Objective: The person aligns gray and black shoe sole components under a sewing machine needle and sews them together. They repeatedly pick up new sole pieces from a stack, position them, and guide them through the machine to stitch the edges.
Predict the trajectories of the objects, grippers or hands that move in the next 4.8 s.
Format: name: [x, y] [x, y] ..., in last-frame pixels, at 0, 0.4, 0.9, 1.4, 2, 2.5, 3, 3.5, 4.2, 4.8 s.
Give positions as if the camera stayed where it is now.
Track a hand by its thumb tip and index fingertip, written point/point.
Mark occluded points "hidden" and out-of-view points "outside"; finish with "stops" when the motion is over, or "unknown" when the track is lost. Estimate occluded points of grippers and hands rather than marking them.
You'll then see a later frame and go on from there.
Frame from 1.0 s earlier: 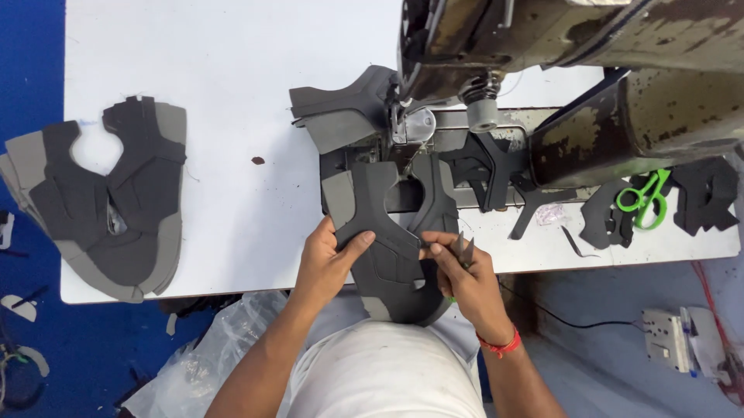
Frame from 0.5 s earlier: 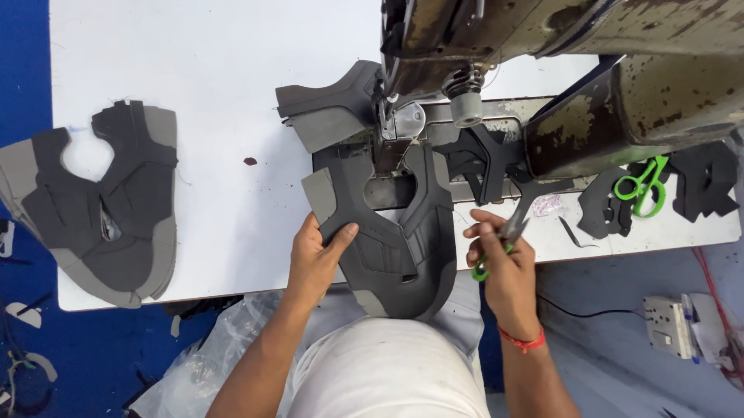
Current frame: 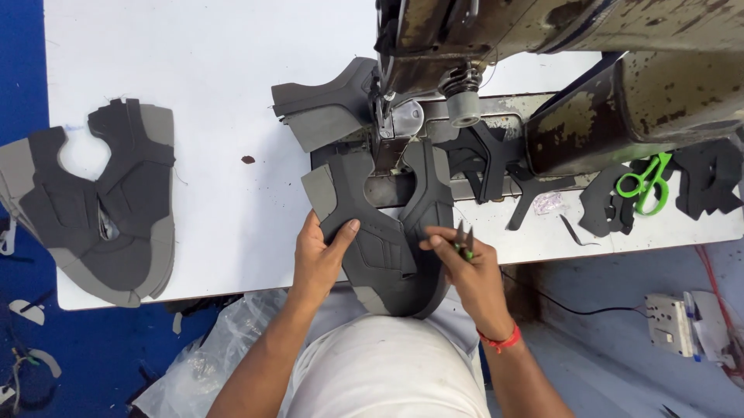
black and gray shoe upper: [381, 238] [381, 242] [382, 246] [391, 245] [433, 247] [432, 254] [423, 246] [417, 249] [408, 221] [399, 206]
green-handled thread snips: [464, 244] [441, 235] [456, 235] [444, 251] [484, 284] [484, 282] [482, 267] [477, 256] [470, 245] [464, 231]
left hand: [355, 223]/[348, 203] [356, 226]/[349, 204] [360, 231]/[353, 210] [374, 240]/[369, 216] [406, 235]/[406, 203] [404, 243]/[394, 223] [392, 212]/[382, 210] [389, 198]/[381, 194] [380, 163]/[377, 161] [375, 134]/[376, 135]
right hand: [437, 239]/[429, 231] [415, 235]/[404, 228] [428, 230]/[417, 225] [407, 252]/[407, 248] [444, 271]/[451, 259] [441, 272]/[447, 262] [441, 265]/[442, 260] [439, 255]/[440, 251] [431, 243]/[433, 238] [426, 227]/[429, 228]

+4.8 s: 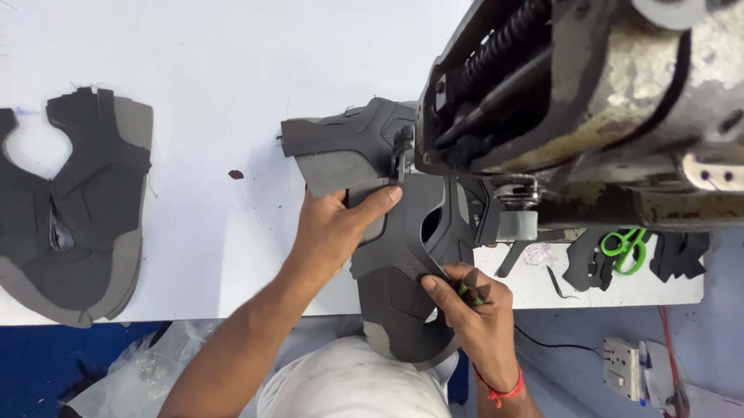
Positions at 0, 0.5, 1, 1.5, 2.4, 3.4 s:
black and gray shoe upper: [407, 262] [399, 262] [404, 249] [357, 234] [352, 246] [354, 210]
green-handled thread snips: [468, 290] [470, 275] [474, 241] [443, 229] [448, 232] [450, 208]
left hand: [394, 191]/[392, 187] [381, 228]/[366, 178] [377, 197]/[355, 153] [387, 147]/[394, 120] [398, 208]/[371, 160] [395, 179]/[387, 118]
right hand: [430, 282]/[431, 281] [425, 267]/[423, 265] [431, 235]/[427, 238] [404, 220]/[400, 245] [415, 226]/[401, 231] [418, 188]/[405, 209]

